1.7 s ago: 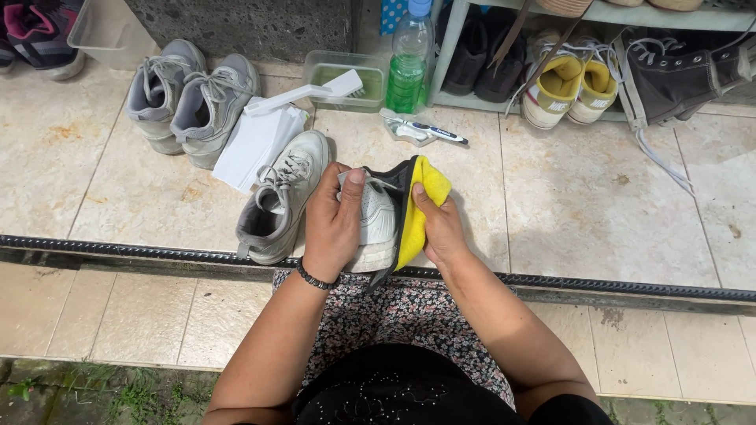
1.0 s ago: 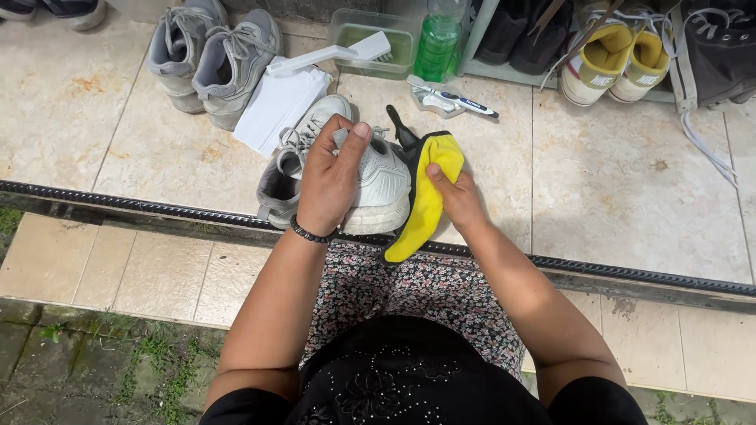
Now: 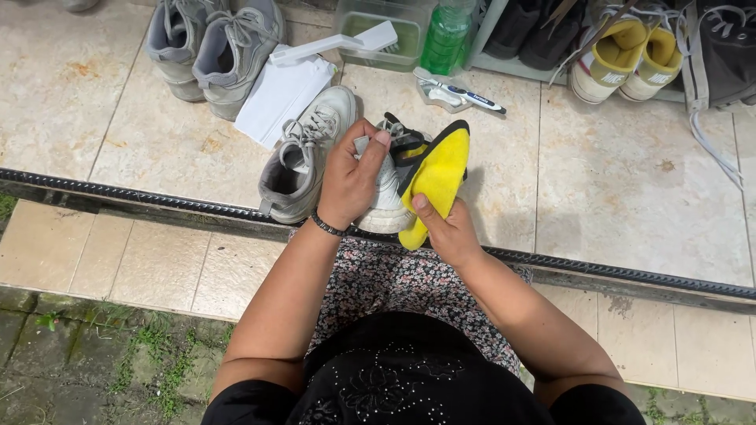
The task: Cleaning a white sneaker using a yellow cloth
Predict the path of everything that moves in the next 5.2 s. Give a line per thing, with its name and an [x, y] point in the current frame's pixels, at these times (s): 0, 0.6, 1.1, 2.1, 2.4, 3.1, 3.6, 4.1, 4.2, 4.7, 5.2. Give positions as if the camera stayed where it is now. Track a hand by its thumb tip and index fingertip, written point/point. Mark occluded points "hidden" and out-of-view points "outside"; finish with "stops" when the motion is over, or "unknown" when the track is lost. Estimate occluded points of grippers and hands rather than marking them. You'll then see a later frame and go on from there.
white sneaker: [385, 184] [388, 195] [396, 186] [400, 175] [398, 181] [396, 175] [401, 172] [395, 174] [398, 174] [397, 187] [399, 184]
yellow and grey cloth: [435, 179] [431, 187] [454, 194] [492, 161] [448, 159] [443, 168] [460, 159] [439, 175] [443, 185] [436, 159] [438, 157]
left hand: [382, 135]/[383, 155] [394, 152]/[386, 170] [382, 165]/[372, 183] [381, 184]/[379, 174] [377, 170]/[390, 147] [374, 167]/[380, 144] [376, 166]/[373, 153] [371, 163]/[369, 150] [375, 164]/[370, 152] [379, 166]/[374, 158] [383, 165]/[379, 160]
right hand: [420, 196]/[409, 204] [426, 182]/[414, 174] [468, 166]/[462, 162] [542, 142]/[526, 126] [406, 160]/[411, 164] [400, 178]/[411, 177] [471, 136]/[460, 127] [419, 189]/[418, 182] [442, 176]/[432, 172] [403, 160]/[416, 151] [398, 152]/[409, 135]

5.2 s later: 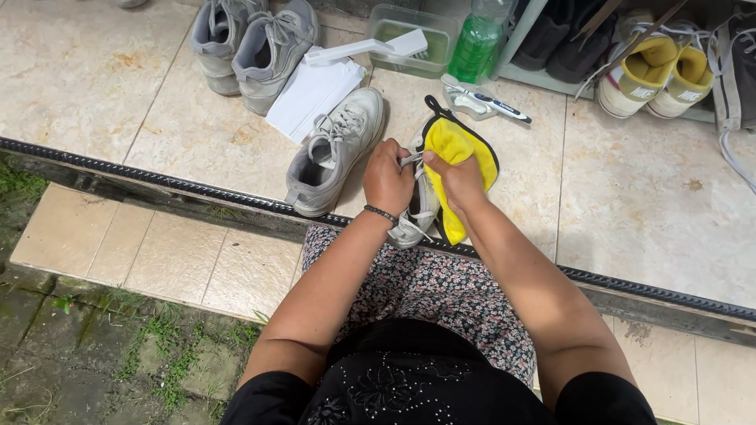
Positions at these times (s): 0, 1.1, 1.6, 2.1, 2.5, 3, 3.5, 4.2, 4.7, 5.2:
white sneaker: [421, 187] [425, 174] [421, 176] [419, 180] [426, 174] [425, 175] [423, 187] [433, 156] [419, 160] [430, 156]
yellow and grey cloth: [459, 163] [467, 170] [457, 164] [454, 167] [485, 147] [476, 169] [463, 154] [473, 144] [463, 159] [484, 145]
left hand: [407, 166]/[403, 161] [406, 164]/[406, 152] [403, 165]/[404, 150] [402, 166]/[405, 150] [408, 168]/[411, 154] [406, 167]/[408, 154] [407, 172]/[410, 159] [423, 176]/[434, 152] [413, 173]/[420, 170] [418, 173]/[420, 173]
right hand: [421, 155]/[433, 140] [458, 151]/[469, 141] [425, 162]/[442, 145] [422, 173]/[437, 160] [486, 125]/[497, 115] [481, 147]/[481, 144] [428, 159]/[429, 154] [459, 136]/[475, 118] [440, 174]/[438, 164] [475, 130]/[491, 124]

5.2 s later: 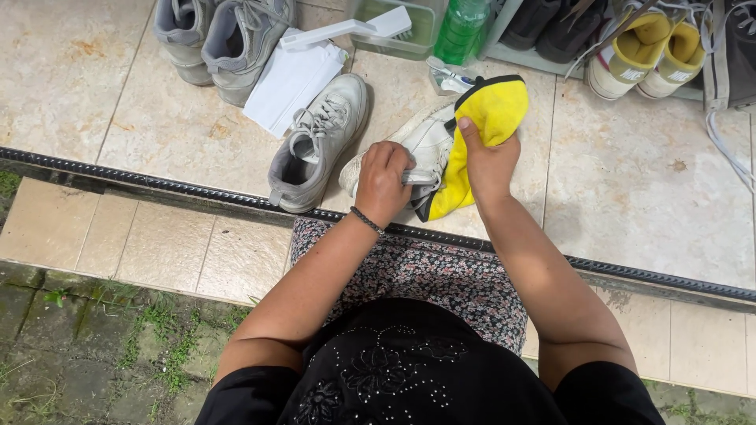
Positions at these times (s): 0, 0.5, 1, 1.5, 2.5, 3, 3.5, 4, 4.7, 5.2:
yellow and grey cloth: [475, 137] [455, 143] [503, 154] [452, 165] [445, 163] [452, 169] [517, 157] [465, 169] [464, 143] [469, 140]
left hand: [407, 168]/[409, 169] [409, 162]/[408, 167] [394, 156]/[391, 151] [400, 157]/[396, 159] [407, 165]/[415, 144] [406, 163]/[417, 137] [402, 168]/[409, 146] [405, 174]/[408, 163] [409, 168]/[408, 165] [412, 171]/[411, 168]
right hand: [465, 121]/[482, 113] [436, 150]/[452, 134] [530, 125]/[539, 119] [427, 166]/[424, 150] [447, 136]/[485, 119] [483, 141]/[476, 147] [532, 128]/[545, 121] [464, 164]/[458, 155] [430, 145]/[430, 119] [451, 130]/[448, 110]

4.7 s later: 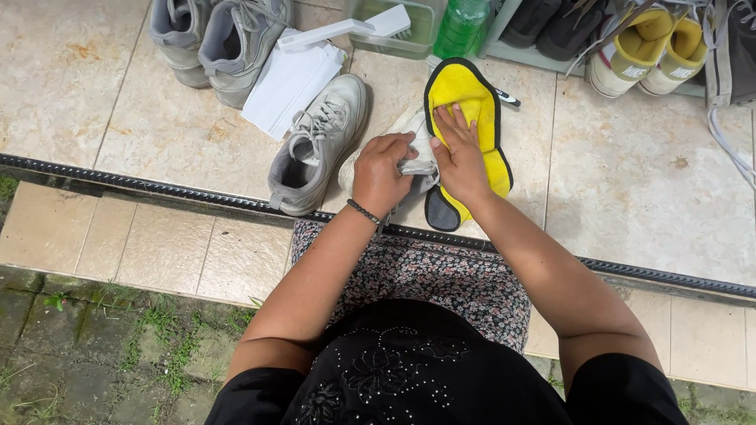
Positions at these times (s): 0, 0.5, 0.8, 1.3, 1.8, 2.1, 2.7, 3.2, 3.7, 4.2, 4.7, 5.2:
white sneaker: [413, 144] [420, 144] [419, 142] [414, 149] [409, 165] [414, 144] [415, 142] [431, 130] [430, 129] [413, 123] [430, 122] [441, 136]
yellow and grey cloth: [468, 137] [473, 134] [473, 135] [464, 136] [456, 152] [469, 141] [471, 150] [492, 126] [499, 136] [512, 174] [487, 155] [503, 135]
left hand: [412, 163]/[411, 159] [414, 166]/[413, 163] [417, 161]/[412, 162] [419, 168]/[417, 165] [407, 157]/[400, 159] [406, 166]/[400, 167] [406, 160]/[396, 159] [394, 155]/[376, 159] [390, 144]/[386, 128] [365, 139]/[359, 123] [389, 141]/[384, 124] [399, 151]/[399, 130]
right hand: [433, 139]/[433, 112] [454, 123]/[451, 102] [451, 124]/[447, 104] [430, 135]/[421, 110] [429, 163]/[414, 155] [446, 135]/[443, 107] [456, 148]/[448, 126] [476, 130]/[489, 88] [557, 128]/[534, 99] [594, 166]/[566, 138] [440, 173]/[428, 148] [545, 107]/[515, 96]

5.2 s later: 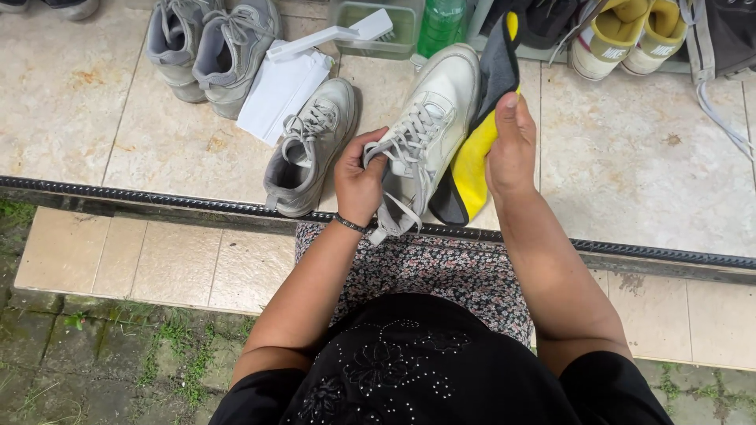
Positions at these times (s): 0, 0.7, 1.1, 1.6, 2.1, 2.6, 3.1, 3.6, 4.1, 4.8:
white sneaker: [425, 135] [408, 122] [410, 130] [412, 147] [404, 152] [403, 154] [404, 152] [404, 154] [403, 149] [400, 150]
yellow and grey cloth: [482, 128] [492, 136] [447, 120] [452, 162] [453, 164] [451, 167] [449, 161] [449, 166] [450, 166] [454, 172]
left hand: [387, 152]/[385, 132] [363, 143]/[360, 132] [372, 148]/[367, 136] [390, 147]/[383, 130] [387, 156]/[378, 145] [408, 158]/[399, 139] [420, 152]/[417, 149] [414, 150]/[416, 147] [419, 144]/[416, 149] [443, 148]/[442, 139]
right hand: [517, 98]/[490, 90] [554, 117]/[523, 93] [439, 151]/[427, 124] [447, 161]/[431, 151] [454, 156]/[447, 150] [426, 159]/[428, 158] [454, 144]/[445, 142] [429, 149]/[423, 155] [436, 154]/[430, 158] [467, 154]/[461, 159]

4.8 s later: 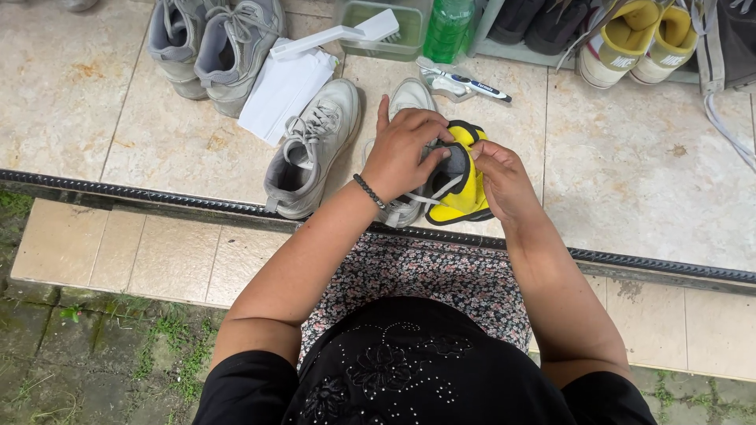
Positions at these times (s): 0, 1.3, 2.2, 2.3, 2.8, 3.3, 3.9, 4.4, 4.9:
white sneaker: [404, 151] [421, 156] [418, 155] [417, 155] [417, 156] [420, 157] [420, 150] [422, 143] [419, 154]
yellow and grey cloth: [458, 175] [467, 178] [484, 194] [485, 192] [547, 189] [596, 149] [449, 198] [456, 203] [447, 199]
left hand: [448, 150]/[448, 141] [453, 128]/[442, 129] [414, 106]/[407, 112] [415, 106]/[407, 112] [390, 132]/[395, 105] [382, 146]/[378, 141] [397, 132]/[398, 150] [424, 185]/[428, 181] [418, 155]/[416, 139]
right hand: [472, 157]/[466, 161] [476, 157]/[474, 163] [522, 189]/[519, 201] [529, 187]/[523, 200] [625, 181]/[615, 181] [686, 132]/[658, 107] [439, 147]/[432, 147] [427, 142]/[429, 140] [436, 139]/[438, 133]

